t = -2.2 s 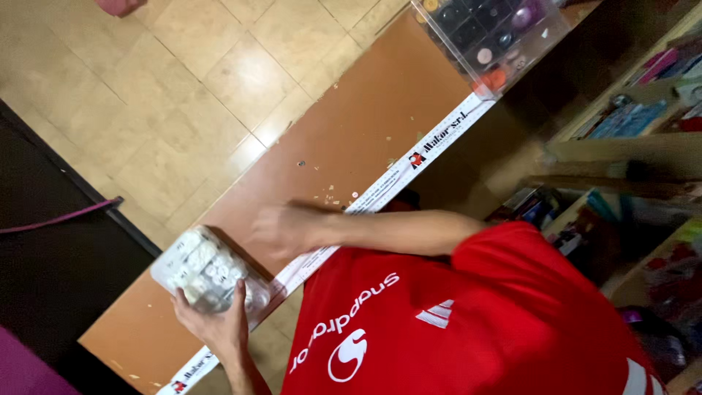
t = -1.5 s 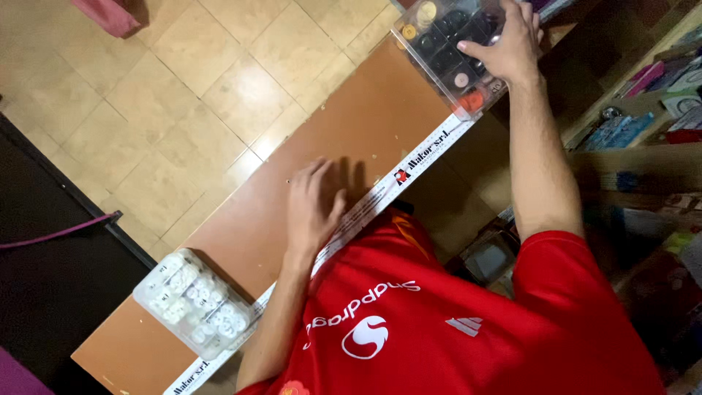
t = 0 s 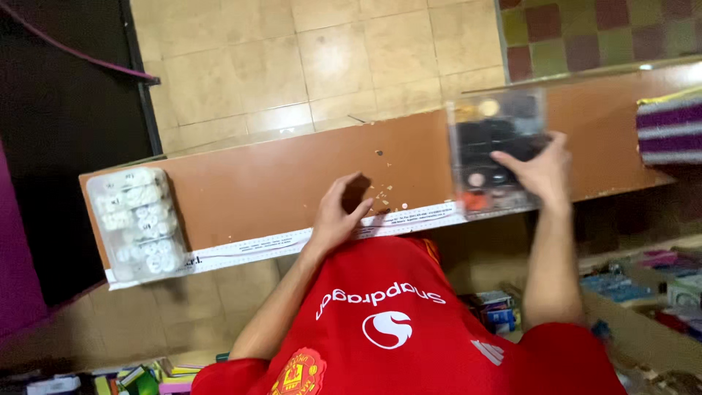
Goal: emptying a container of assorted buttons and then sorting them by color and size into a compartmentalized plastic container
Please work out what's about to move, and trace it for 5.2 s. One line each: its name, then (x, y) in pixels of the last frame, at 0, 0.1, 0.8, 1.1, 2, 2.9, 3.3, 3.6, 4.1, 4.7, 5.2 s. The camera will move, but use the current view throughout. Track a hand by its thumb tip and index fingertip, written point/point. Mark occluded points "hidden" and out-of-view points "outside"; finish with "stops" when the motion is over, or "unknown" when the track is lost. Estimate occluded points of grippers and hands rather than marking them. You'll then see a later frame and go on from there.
clear compartment organizer box: (499, 151) (470, 153) (431, 148) (409, 154) (307, 224) stops
lidded plastic box of white buttons: (136, 224) (136, 224) (136, 224) (136, 224) (136, 224) (136, 224) (136, 224) (136, 224) (129, 200) (154, 205) (153, 202)
tiny white button: (404, 205) (404, 205) (404, 205) (404, 205) hidden (515, 194) (463, 175) (394, 177) (322, 202) hidden hidden
left hand: (371, 200)/(361, 174) (386, 197)/(373, 166) (317, 183)/(314, 169) (274, 212)/(271, 211) (342, 202)/(337, 197) (381, 176)/(382, 169) (364, 198)/(366, 189) (256, 202)/(246, 197) (183, 218)/(101, 216) (207, 227)/(133, 225) (209, 215)/(130, 218)
right hand: (495, 153)/(547, 134) (467, 155)/(519, 132) (454, 150)/(478, 136) (460, 145)/(480, 132) (458, 150)/(490, 139) (521, 197)/(523, 193) (468, 179)/(473, 175) (391, 183)/(395, 180) (314, 212)/(316, 207) (156, 223)/(154, 220) (172, 206)/(168, 201)

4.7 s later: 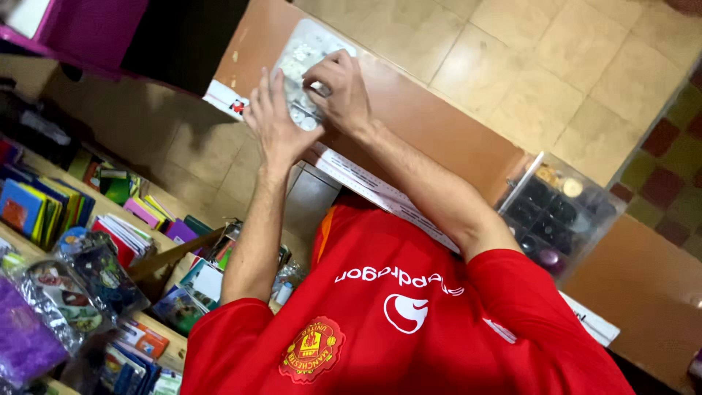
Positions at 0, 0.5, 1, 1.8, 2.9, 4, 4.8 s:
clear compartment organizer box: (557, 216) (557, 216) (557, 216) (582, 227) (662, 214) (520, 169) (526, 166)
lidded plastic box of white buttons: (310, 71) (313, 68) (274, 37) (314, 54) stops
left hand: (320, 125)/(278, 70) (332, 117)/(279, 63) (292, 86)/(239, 36) (478, 195)/(472, 203) (521, 210)/(522, 173) (434, 168)/(431, 127) (433, 177)/(436, 132)
right hand: (302, 87)/(307, 83) (323, 85)/(327, 78) (455, 124)/(455, 122) (575, 248)/(594, 247) (531, 216)/(591, 200) (485, 204)/(507, 196) (494, 207)/(504, 203)

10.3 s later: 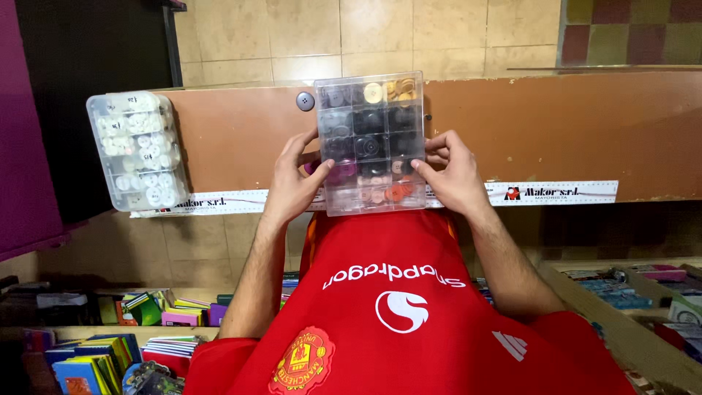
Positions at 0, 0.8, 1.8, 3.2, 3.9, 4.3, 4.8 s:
clear compartment organizer box: (371, 143) (378, 137) (364, 151) (423, 165) (385, 115) (399, 117) (400, 116)
left hand: (333, 163)/(320, 126) (328, 170)/(312, 127) (315, 181)/(304, 148) (363, 172)/(373, 128) (326, 127)/(332, 92) (342, 124)/(345, 90) (345, 126)/(348, 90)
right hand: (417, 165)/(427, 146) (427, 168)/(445, 143) (449, 172)/(442, 130) (525, 153)/(506, 126) (492, 184)/(501, 167) (475, 219)/(491, 178) (483, 183)/(493, 157)

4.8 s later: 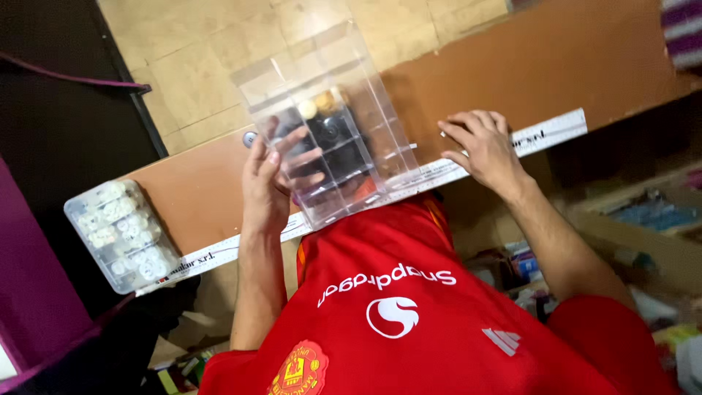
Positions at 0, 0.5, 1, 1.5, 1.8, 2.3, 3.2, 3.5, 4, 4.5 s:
clear compartment organizer box: (327, 125) (322, 120) (352, 141) (351, 139) (355, 139) (368, 139) (372, 132) (410, 108) (401, 121) (404, 121)
large gray button: (250, 139) (250, 139) (250, 139) (250, 139) (250, 139) (250, 139) (250, 139) (250, 139) (204, 147) (204, 154)
left hand: (275, 153)/(273, 118) (271, 154)/(259, 117) (286, 154)/(273, 117) (284, 152)/(273, 113) (281, 152)/(273, 109) (293, 148)/(291, 106) (309, 123)/(308, 100) (178, 161)/(181, 143) (203, 154)/(195, 141) (197, 157)/(194, 155)
right hand: (443, 156)/(443, 128) (441, 140)/(448, 128) (337, 126)/(329, 117) (345, 132)/(343, 121) (414, 82)/outside (420, 107)/(424, 67) (410, 102)/(427, 67) (434, 76)/(447, 52) (418, 94)/(431, 77) (422, 87)/(439, 81)

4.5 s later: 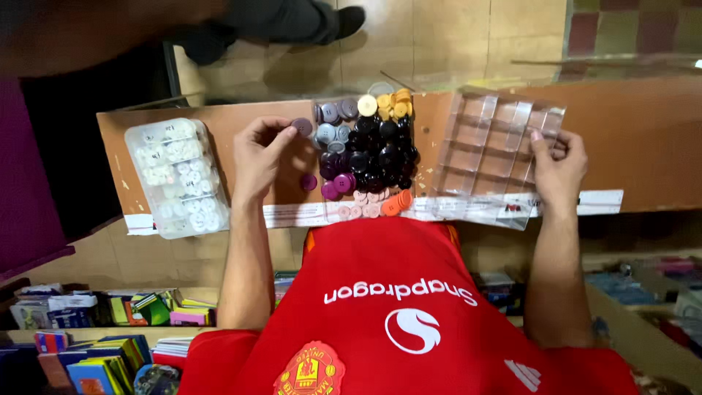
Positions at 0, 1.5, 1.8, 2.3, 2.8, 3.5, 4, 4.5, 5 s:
large gray button: (301, 128) (326, 116) stops
magenta button: (308, 182) (330, 188) stops
left hand: (293, 130)/(291, 126) (328, 191)/(326, 182) (338, 187)/(328, 174) (325, 116)/(314, 103) (303, 124)/(300, 112) (319, 174)/(320, 170) (285, 153)/(288, 151) (287, 158)/(290, 160) (266, 166)/(261, 166)
right hand: (535, 134)/(551, 133) (566, 149)/(558, 145) (564, 147)/(559, 146) (563, 147)/(560, 145) (563, 144)/(560, 144) (451, 166)/(458, 155) (519, 151)/(562, 131) (519, 148)/(546, 128) (544, 139)/(550, 131)

